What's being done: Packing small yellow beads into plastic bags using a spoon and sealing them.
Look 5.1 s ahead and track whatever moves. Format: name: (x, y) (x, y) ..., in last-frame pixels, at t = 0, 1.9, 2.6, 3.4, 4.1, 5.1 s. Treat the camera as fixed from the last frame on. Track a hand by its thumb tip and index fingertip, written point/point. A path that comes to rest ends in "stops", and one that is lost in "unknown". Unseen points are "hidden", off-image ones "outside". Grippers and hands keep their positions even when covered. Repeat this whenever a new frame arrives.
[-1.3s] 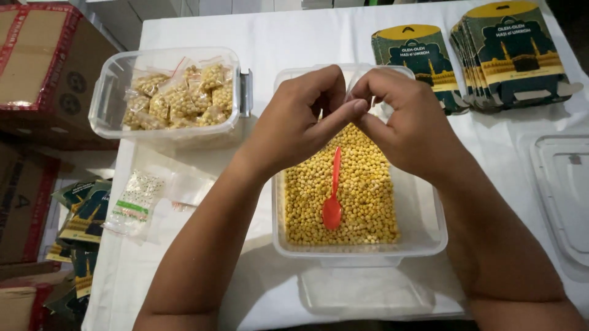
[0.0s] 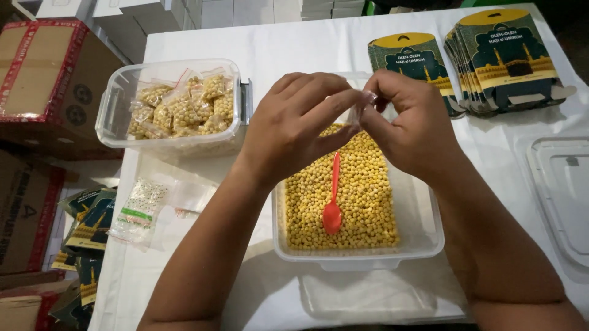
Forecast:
red plastic spoon: (334, 199) (351, 216) (329, 214) (425, 108) (413, 116) (362, 183)
small clear zip bag: (361, 109) (332, 112) (337, 108) (340, 126) (340, 125) (341, 99)
left hand: (360, 117)/(359, 94) (353, 126)/(340, 95) (353, 125)/(338, 92) (359, 140)/(350, 110) (361, 141)/(354, 110) (354, 116)/(341, 80)
right hand: (352, 103)/(362, 118) (350, 194)/(352, 195) (337, 211)/(344, 217) (438, 104)/(448, 102) (423, 112)/(447, 117) (366, 182)/(366, 188)

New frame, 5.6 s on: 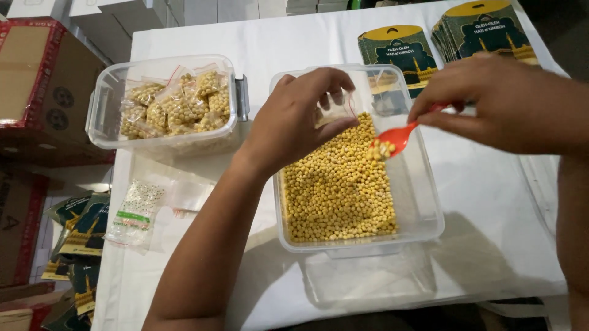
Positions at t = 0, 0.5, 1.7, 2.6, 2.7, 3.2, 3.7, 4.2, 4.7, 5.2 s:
red plastic spoon: (411, 127) (410, 90) (358, 182) (420, 90) (413, 90) (410, 85) (412, 103) (344, 212) (404, 129) (413, 88)
small clear zip bag: (335, 109) (339, 118) (332, 94) (339, 111) (338, 111) (339, 113) (338, 104) (340, 99) (331, 104) (337, 112)
left hand: (357, 127)/(348, 91) (362, 137)/(349, 104) (353, 108)/(340, 76) (363, 131)/(348, 97) (364, 131)/(349, 97) (364, 129)/(347, 97) (358, 118)/(344, 90) (355, 117)/(343, 83) (357, 121)/(342, 86) (362, 132)/(348, 96)
right hand: (422, 125)/(415, 122) (418, 84)/(420, 77) (365, 179)/(366, 189) (431, 83)/(434, 81) (425, 84)/(430, 83) (422, 77)/(433, 80) (420, 94)/(427, 105) (355, 203)/(357, 209) (418, 129)/(412, 129) (426, 85)/(428, 81)

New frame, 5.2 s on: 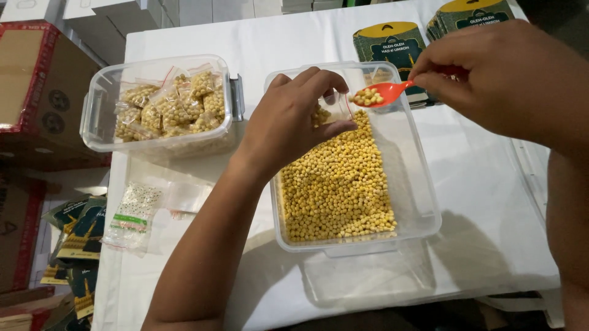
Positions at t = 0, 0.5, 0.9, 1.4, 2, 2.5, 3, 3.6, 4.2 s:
red plastic spoon: (407, 85) (406, 83) (408, 82) (392, 80) (335, 205) (381, 150) (407, 87) (414, 83) (414, 85)
small clear zip bag: (331, 110) (332, 111) (333, 110) (328, 111) (337, 103) (333, 99) (332, 111) stops
left hand: (356, 130)/(342, 94) (356, 131)/(341, 95) (355, 130)/(342, 95) (354, 132)/(340, 96) (350, 127)/(344, 85) (347, 113)/(347, 83) (348, 131)/(355, 69) (350, 128)/(355, 67) (349, 124)/(349, 73)
right hand: (420, 81)/(422, 78) (418, 81)/(422, 76) (421, 77)/(426, 76) (426, 79)/(443, 98) (350, 196)/(337, 196) (393, 149)/(385, 154) (430, 82)/(421, 83) (437, 74)/(429, 77) (434, 82)/(429, 82)

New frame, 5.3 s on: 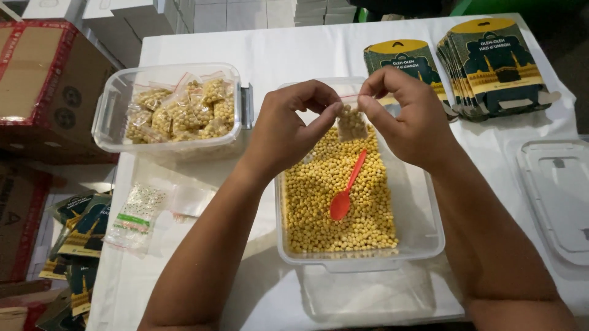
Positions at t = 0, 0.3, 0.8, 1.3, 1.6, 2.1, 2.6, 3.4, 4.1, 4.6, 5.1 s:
small clear zip bag: (351, 119) (348, 118) (352, 127) (341, 105) (254, 56) (206, 112) stops
small clear zip bag: hidden hidden hidden hidden hidden hidden hidden (203, 222) (347, 128) (337, 99) (350, 106)
left hand: (341, 108)/(342, 107) (339, 105)/(340, 106) (345, 112)/(346, 111) (346, 116)/(333, 97) (261, 67)/(210, 17) (225, 160)/(204, 107) (190, 232)/(192, 209) (193, 223)/(192, 225) (326, 124)/(321, 126) (345, 93)/(330, 86) (351, 105)/(339, 120)
right hand: (363, 99)/(363, 103) (361, 103)/(358, 105) (356, 111)/(353, 112) (368, 99)/(369, 102) (351, 111)/(352, 100) (344, 124)/(343, 107) (342, 131)/(341, 113) (339, 136)/(340, 118) (347, 150)/(348, 133) (353, 104)/(351, 103) (347, 117)/(352, 119)

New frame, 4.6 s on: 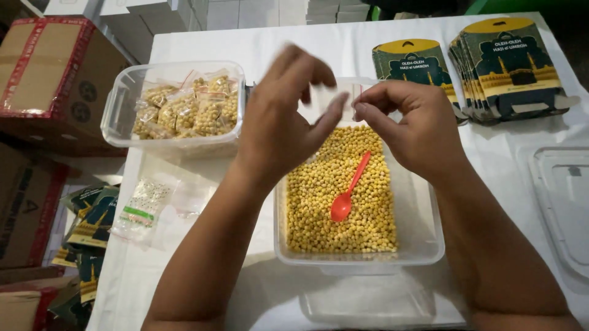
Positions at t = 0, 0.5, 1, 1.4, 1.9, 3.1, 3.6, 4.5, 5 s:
red plastic spoon: (350, 190) (350, 190) (350, 190) (350, 190) (350, 190) (350, 190) (350, 190) (339, 239) (332, 204)
small clear zip bag: (339, 101) (351, 108) (355, 112) (360, 113) (369, 124) (338, 135) (347, 128) (338, 119) (344, 127)
clear plastic tub of loose yellow beads: (357, 173) (357, 173) (357, 173) (357, 173) (357, 173) (368, 202) (358, 189) stops
left hand: (345, 95)/(330, 89) (351, 107)/(339, 123) (357, 121)/(342, 123) (357, 125)/(369, 79) (368, 125)/(375, 102) (359, 163)/(340, 120) (360, 151)/(343, 114) (357, 136)/(345, 103) (359, 145)/(345, 116)
right hand: (355, 106)/(353, 105) (348, 119)/(353, 122) (362, 119)/(369, 126) (359, 110)/(361, 116) (362, 115)/(375, 128) (455, 110)/(458, 101) (428, 92)/(440, 93) (358, 231)/(361, 232) (358, 201)/(355, 201)

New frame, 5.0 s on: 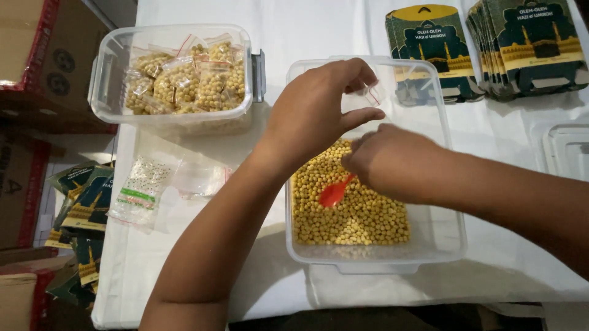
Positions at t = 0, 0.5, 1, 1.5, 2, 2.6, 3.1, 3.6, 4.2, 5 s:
red plastic spoon: (347, 181) (343, 205) (456, 108) (463, 104) (461, 103) (379, 183) (372, 183) (459, 115) (465, 92) (463, 95)
small clear zip bag: (366, 97) (364, 95) (367, 102) (373, 111) (373, 113) (376, 83) (376, 74) (376, 95) (376, 105) (375, 107)
left hand: (382, 117)/(368, 84) (381, 122)/(373, 80) (385, 129)/(376, 91) (388, 137)/(384, 95) (389, 141)/(387, 97) (397, 103)/(379, 72) (393, 93)/(375, 58) (400, 119)/(385, 80) (398, 129)/(383, 90) (399, 131)/(384, 91)
right hand: (372, 178)/(368, 177) (354, 201)/(355, 210) (468, 105)/(457, 105) (471, 96)/(472, 101) (468, 97)/(476, 104) (393, 192)/(380, 185) (379, 175)/(372, 186) (469, 114)/(456, 115) (465, 95)/(471, 89) (479, 89)/(477, 95)

